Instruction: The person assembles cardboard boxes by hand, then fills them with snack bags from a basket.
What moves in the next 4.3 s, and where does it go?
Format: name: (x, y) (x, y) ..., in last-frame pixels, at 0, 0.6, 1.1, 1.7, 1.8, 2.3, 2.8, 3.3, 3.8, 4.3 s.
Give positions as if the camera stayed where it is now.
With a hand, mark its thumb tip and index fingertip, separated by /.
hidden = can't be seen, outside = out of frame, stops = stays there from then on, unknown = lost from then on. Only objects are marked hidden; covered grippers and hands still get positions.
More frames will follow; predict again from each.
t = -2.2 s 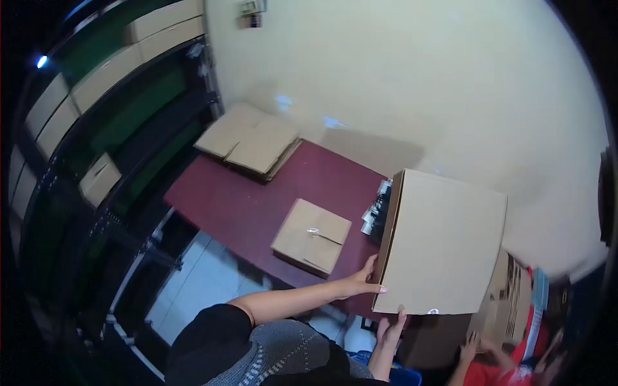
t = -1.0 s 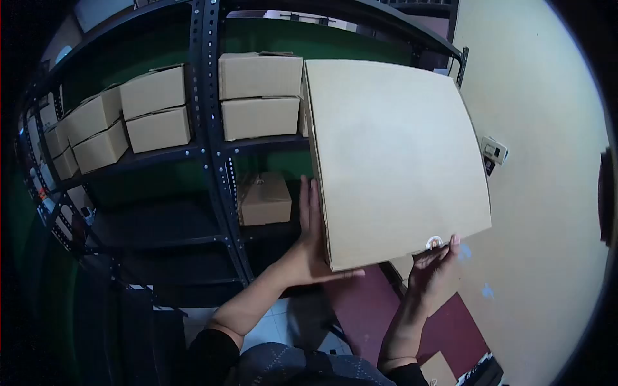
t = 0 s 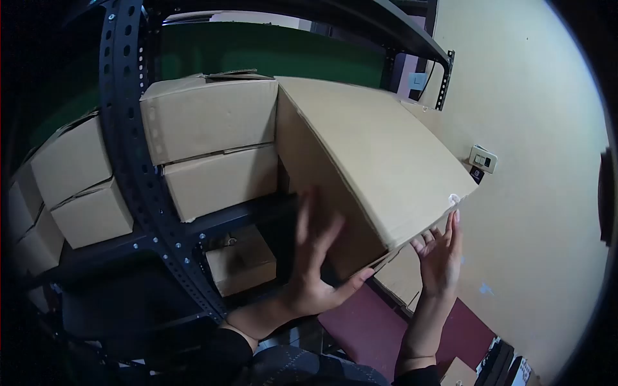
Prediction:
large flat cardboard box with sticker: (367, 169) (342, 129) (333, 121) stops
small closed cardboard box with sticker: (459, 374) (459, 374) (459, 374) (459, 374) (459, 374) (444, 379) (458, 350) (355, 299) (248, 246) (237, 247)
left hand: (368, 273)/(339, 212) (328, 201)/(322, 160) (331, 199)/(344, 170) (397, 316)/(408, 292) (412, 337)/(425, 317) (430, 378)/(426, 367) (436, 364)/(432, 348) (339, 343)/(315, 320) (221, 248)/(214, 241) (211, 251)/(190, 248)
right hand: (458, 219)/(444, 206) (400, 132)/(418, 141) (365, 125)/(387, 126) (421, 301)/(432, 289) (440, 329)/(455, 319) outside (467, 375)/(468, 368) (388, 335)/(404, 305) (281, 254)/(285, 229) (269, 255)/(272, 231)

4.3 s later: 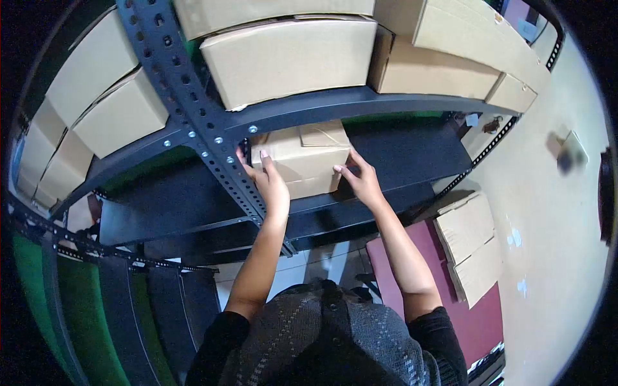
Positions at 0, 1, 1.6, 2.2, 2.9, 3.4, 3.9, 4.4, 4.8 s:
foldable plain cardboard box: (470, 247) (474, 250) (454, 298) (456, 343) (438, 385) outside outside outside (457, 380)
left hand: (264, 153)/(239, 148) (446, 252)/(451, 231) (429, 277)/(428, 275) (406, 327)/(419, 327) (401, 377)/(421, 378) outside outside/(453, 385) (468, 376)/(480, 356) outside/(458, 381)
right hand: (338, 169)/(347, 140) (463, 303)/(468, 291) (434, 351)/(443, 342) (465, 375)/(466, 363) outside outside outside outside outside

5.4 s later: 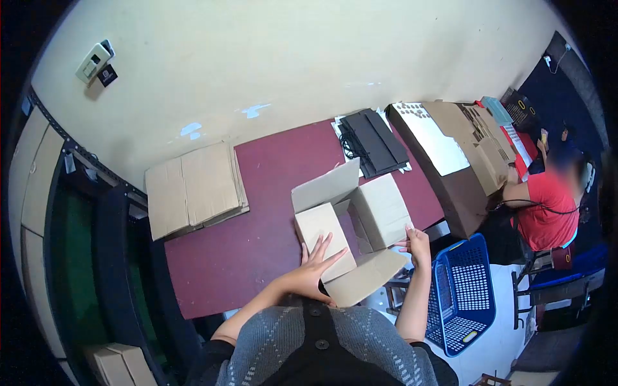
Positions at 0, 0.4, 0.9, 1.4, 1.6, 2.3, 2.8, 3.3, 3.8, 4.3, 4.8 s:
foldable plain cardboard box: (352, 232) (334, 193) (329, 211) (348, 203) (348, 200) (355, 193) (350, 194) (352, 189) (354, 188) (354, 194) (352, 193)
left hand: (334, 305)/(345, 251) (305, 220)/(285, 189) (288, 210)/(294, 186) (348, 209)/(350, 182) (347, 209)/(351, 182) (349, 194)/(356, 175) (363, 194)/(355, 167) (355, 185)/(351, 165) (347, 169)/(343, 159) (354, 160)/(352, 158) (355, 166)/(361, 158)
right hand: (408, 226)/(402, 232) (377, 223)/(382, 204) (316, 256)/(305, 245) (393, 179)/(394, 165) (377, 184)/(390, 153) (367, 231)/(360, 222) (389, 208)/(379, 202) (370, 156)/(366, 133) (381, 178)/(371, 150) (386, 193)/(375, 166) (368, 202)/(368, 171)

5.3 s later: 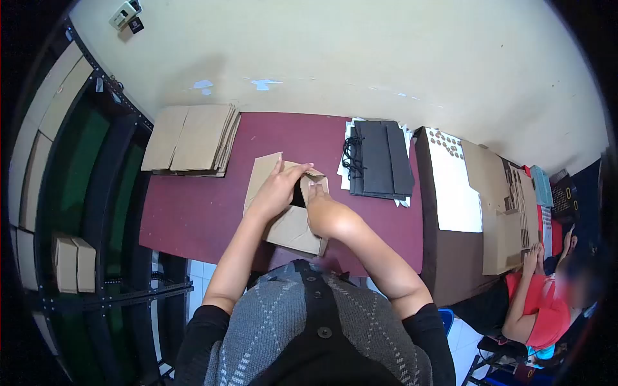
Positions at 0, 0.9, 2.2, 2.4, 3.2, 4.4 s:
foldable plain cardboard box: (288, 205) (290, 210) (292, 211) (295, 209) (296, 197) (303, 213)
left hand: (290, 183)/(310, 165) (288, 202)/(289, 184) (255, 219)/(252, 204) (241, 217)/(233, 199) (267, 218)/(259, 198) (279, 255)/(270, 248)
right hand: (313, 217)/(316, 185) (343, 184)/(337, 193) (331, 216)/(339, 193) (348, 216)/(361, 197) (314, 227)/(334, 193) (312, 257)/(314, 248)

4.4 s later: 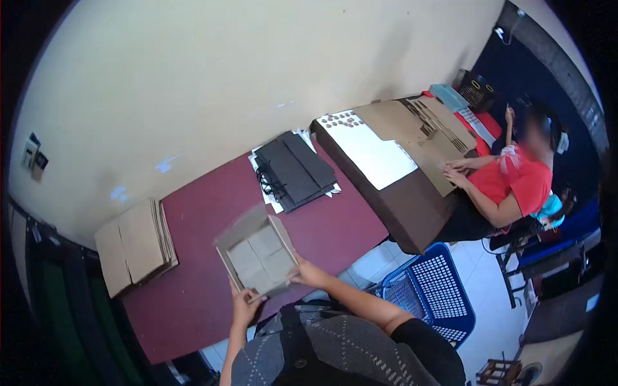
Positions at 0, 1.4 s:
left hand: (262, 299)/(251, 299) (225, 274)/(219, 259)

